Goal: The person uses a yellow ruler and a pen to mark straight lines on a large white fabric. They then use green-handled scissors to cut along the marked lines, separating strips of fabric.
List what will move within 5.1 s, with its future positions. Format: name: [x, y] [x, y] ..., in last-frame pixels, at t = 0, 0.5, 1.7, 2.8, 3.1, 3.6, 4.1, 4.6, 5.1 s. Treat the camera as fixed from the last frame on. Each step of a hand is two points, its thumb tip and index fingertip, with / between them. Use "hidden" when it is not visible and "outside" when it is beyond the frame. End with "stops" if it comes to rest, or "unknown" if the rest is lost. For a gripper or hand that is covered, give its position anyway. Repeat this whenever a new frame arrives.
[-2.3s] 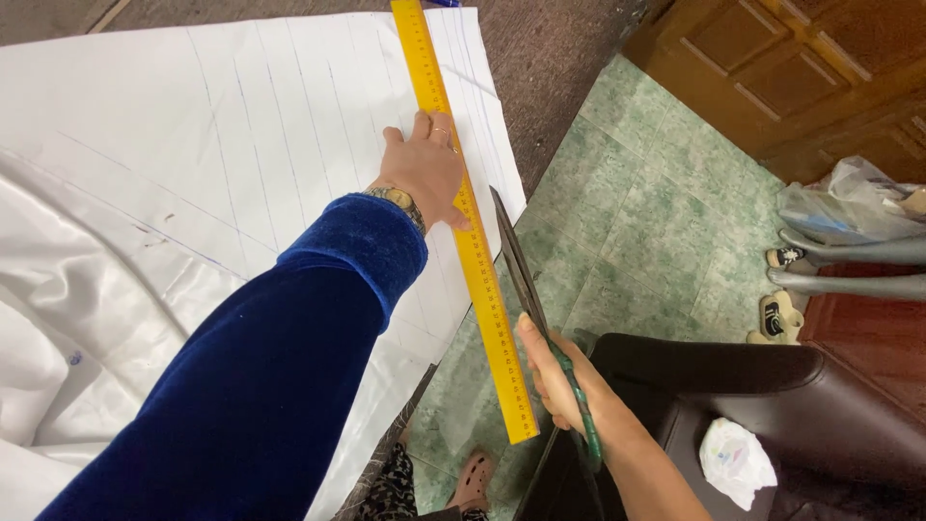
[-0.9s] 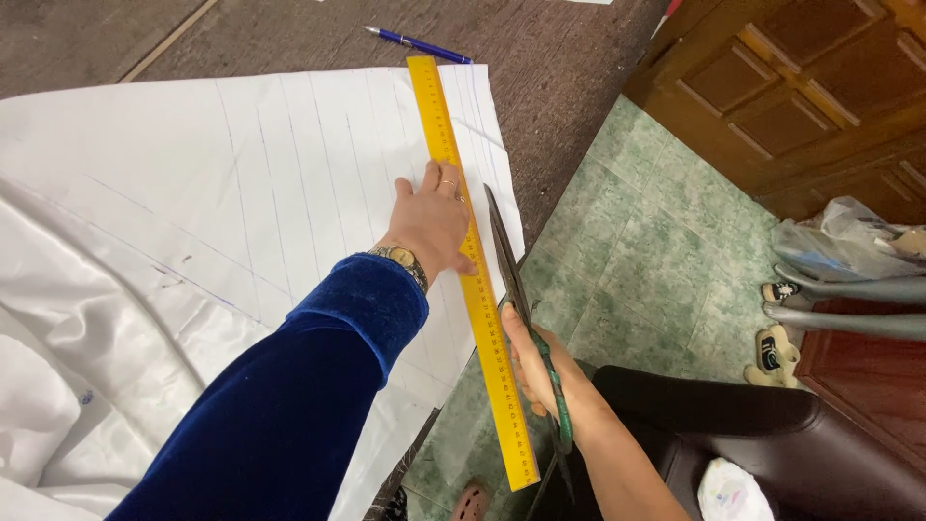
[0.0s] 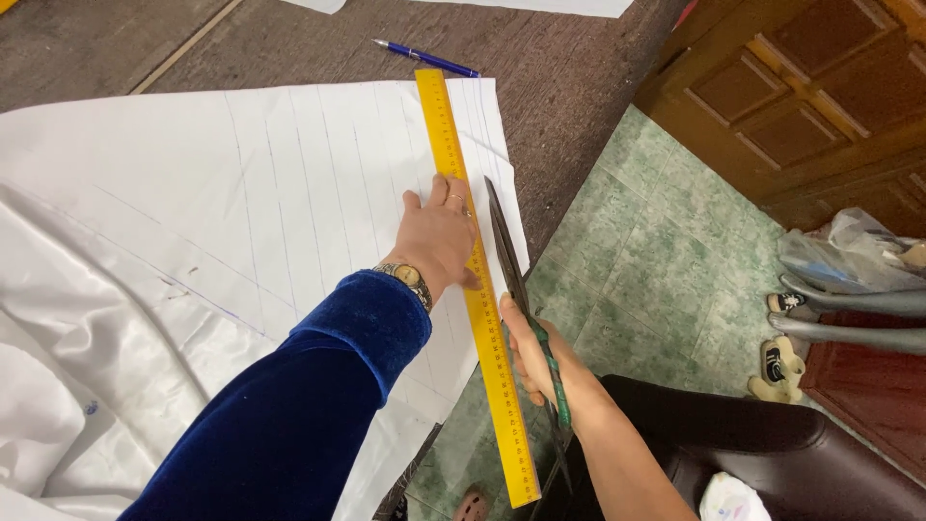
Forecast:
green-handled scissors: [524, 307] [521, 307] [519, 290] [516, 272] [517, 272] [515, 260] [524, 273] [514, 252] [512, 250]
left hand: [479, 288]/[460, 215] [479, 287]/[459, 214] [482, 287]/[465, 219] [462, 242]/[457, 169] stops
right hand: [500, 295]/[511, 347] [497, 296]/[506, 349] [496, 281]/[507, 334] [487, 256]/[495, 312] [488, 257]/[498, 314] [491, 245]/[502, 295] [496, 267]/[513, 317] [488, 240]/[500, 289] [485, 237]/[503, 293]

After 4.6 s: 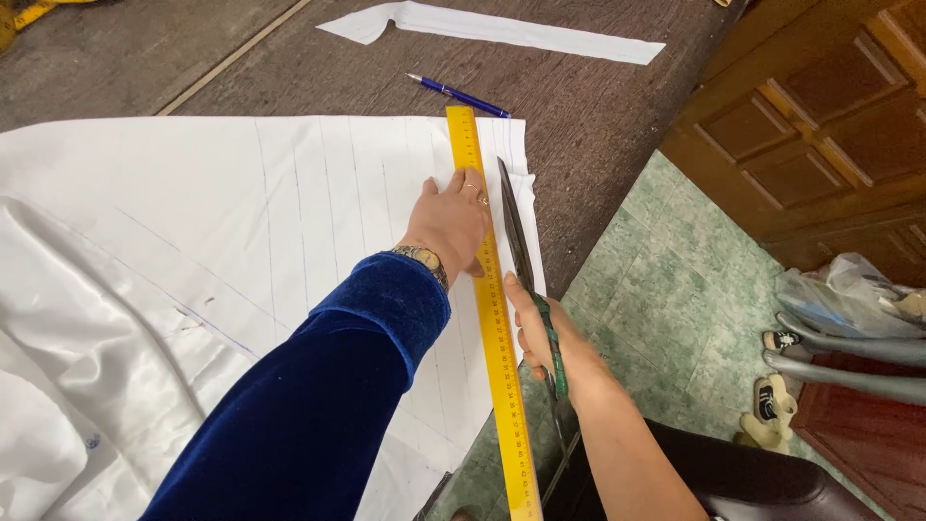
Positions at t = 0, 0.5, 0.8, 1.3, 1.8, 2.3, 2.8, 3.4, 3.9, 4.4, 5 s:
green-handled scissors: [531, 287] [529, 285] [529, 286] [531, 277] [526, 268] [531, 271] [525, 253] [523, 252] [520, 243] [522, 240] [668, 248]
left hand: [477, 272]/[480, 202] [483, 275]/[480, 201] [475, 265]/[480, 200] [481, 273]/[483, 196] [473, 245]/[484, 192] [475, 265]/[484, 197] [476, 271]/[484, 201] [475, 233]/[484, 201] [478, 232]/[483, 201] [482, 239]/[483, 200] [478, 273]/[477, 205]
right hand: [506, 273]/[514, 323] [503, 270]/[517, 328] [505, 271]/[520, 329] [509, 264]/[513, 316] [502, 248]/[514, 303] [507, 255]/[514, 309] [504, 236]/[511, 285] [497, 234]/[511, 287] [497, 225]/[508, 275] [499, 228]/[510, 273] [641, 251]/[653, 279]

